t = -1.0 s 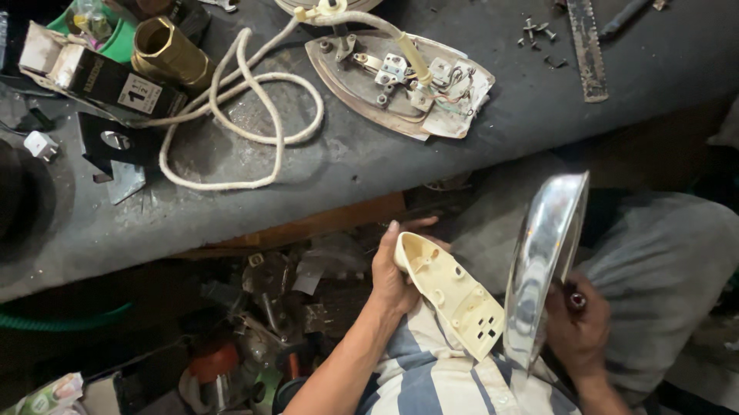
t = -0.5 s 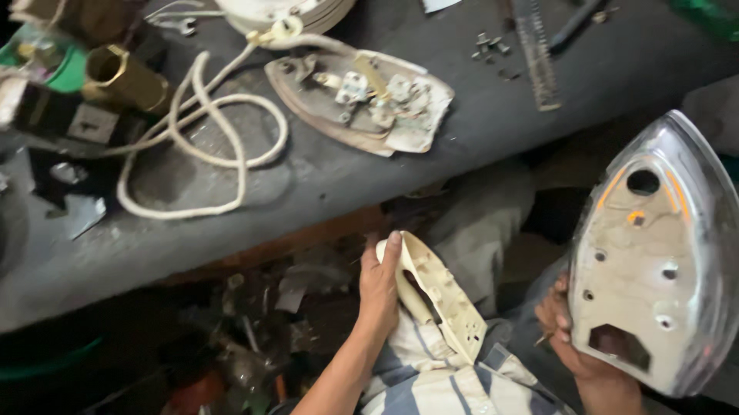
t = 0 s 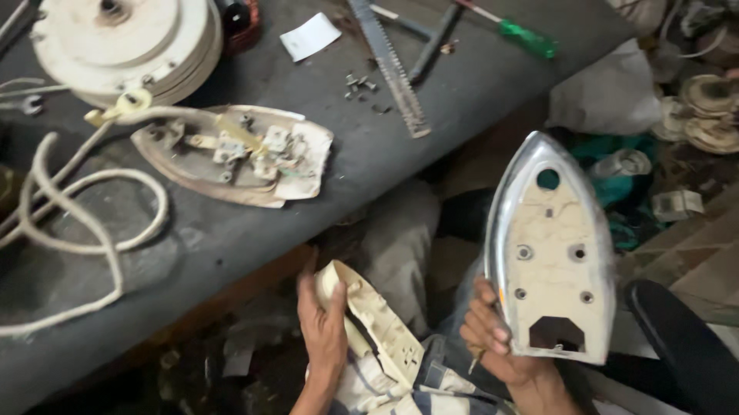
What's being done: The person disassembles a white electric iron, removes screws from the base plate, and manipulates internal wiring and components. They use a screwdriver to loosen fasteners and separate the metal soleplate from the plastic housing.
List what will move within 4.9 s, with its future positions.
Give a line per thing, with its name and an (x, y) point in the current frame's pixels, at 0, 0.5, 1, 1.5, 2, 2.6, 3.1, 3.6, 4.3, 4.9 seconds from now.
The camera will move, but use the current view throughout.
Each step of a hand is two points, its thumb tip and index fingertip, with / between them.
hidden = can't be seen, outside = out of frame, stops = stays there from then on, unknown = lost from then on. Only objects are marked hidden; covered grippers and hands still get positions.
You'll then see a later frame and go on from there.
chrome iron cover shell: (551, 254) (549, 254) (534, 251) (507, 260) (432, 284) (399, 280) (390, 280) (381, 285) (192, 314) (172, 317)
cream plastic iron handle housing: (369, 323) (383, 319) (385, 319) (386, 322) (407, 390) (407, 390) (407, 390) (407, 390) (376, 332) (428, 301)
red-handled screwdriver: (477, 355) (482, 356) (473, 354) hidden hidden (477, 374) (465, 379) (471, 383) (423, 378) (488, 331)
left hand: (343, 283)/(314, 255) (376, 296)/(330, 252) (390, 310)/(343, 252) (395, 329)/(337, 255) (397, 315)/(380, 253) (386, 309)/(361, 263) (375, 305)/(350, 262) (357, 301)/(336, 260) (154, 356)/(136, 304) (130, 355)/(115, 306)
right hand: (507, 286)/(488, 302) (513, 287)/(484, 301) (509, 278)/(470, 301) (539, 264)/(455, 294) (446, 302)/(440, 284) (450, 376)/(450, 347) (436, 375)/(440, 358) (438, 369)/(444, 347) (391, 409)/(400, 351) (478, 345)/(472, 315)

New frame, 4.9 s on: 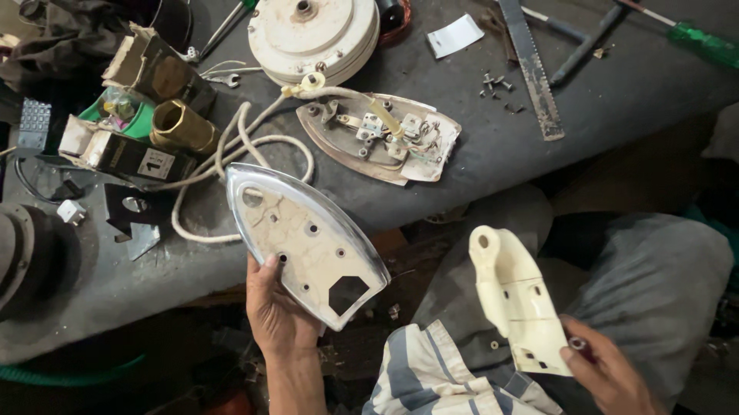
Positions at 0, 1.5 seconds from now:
chrome iron cover shell: (304, 242) (435, 29)
left hand: (274, 261)/(267, 223) (416, 28)/outside

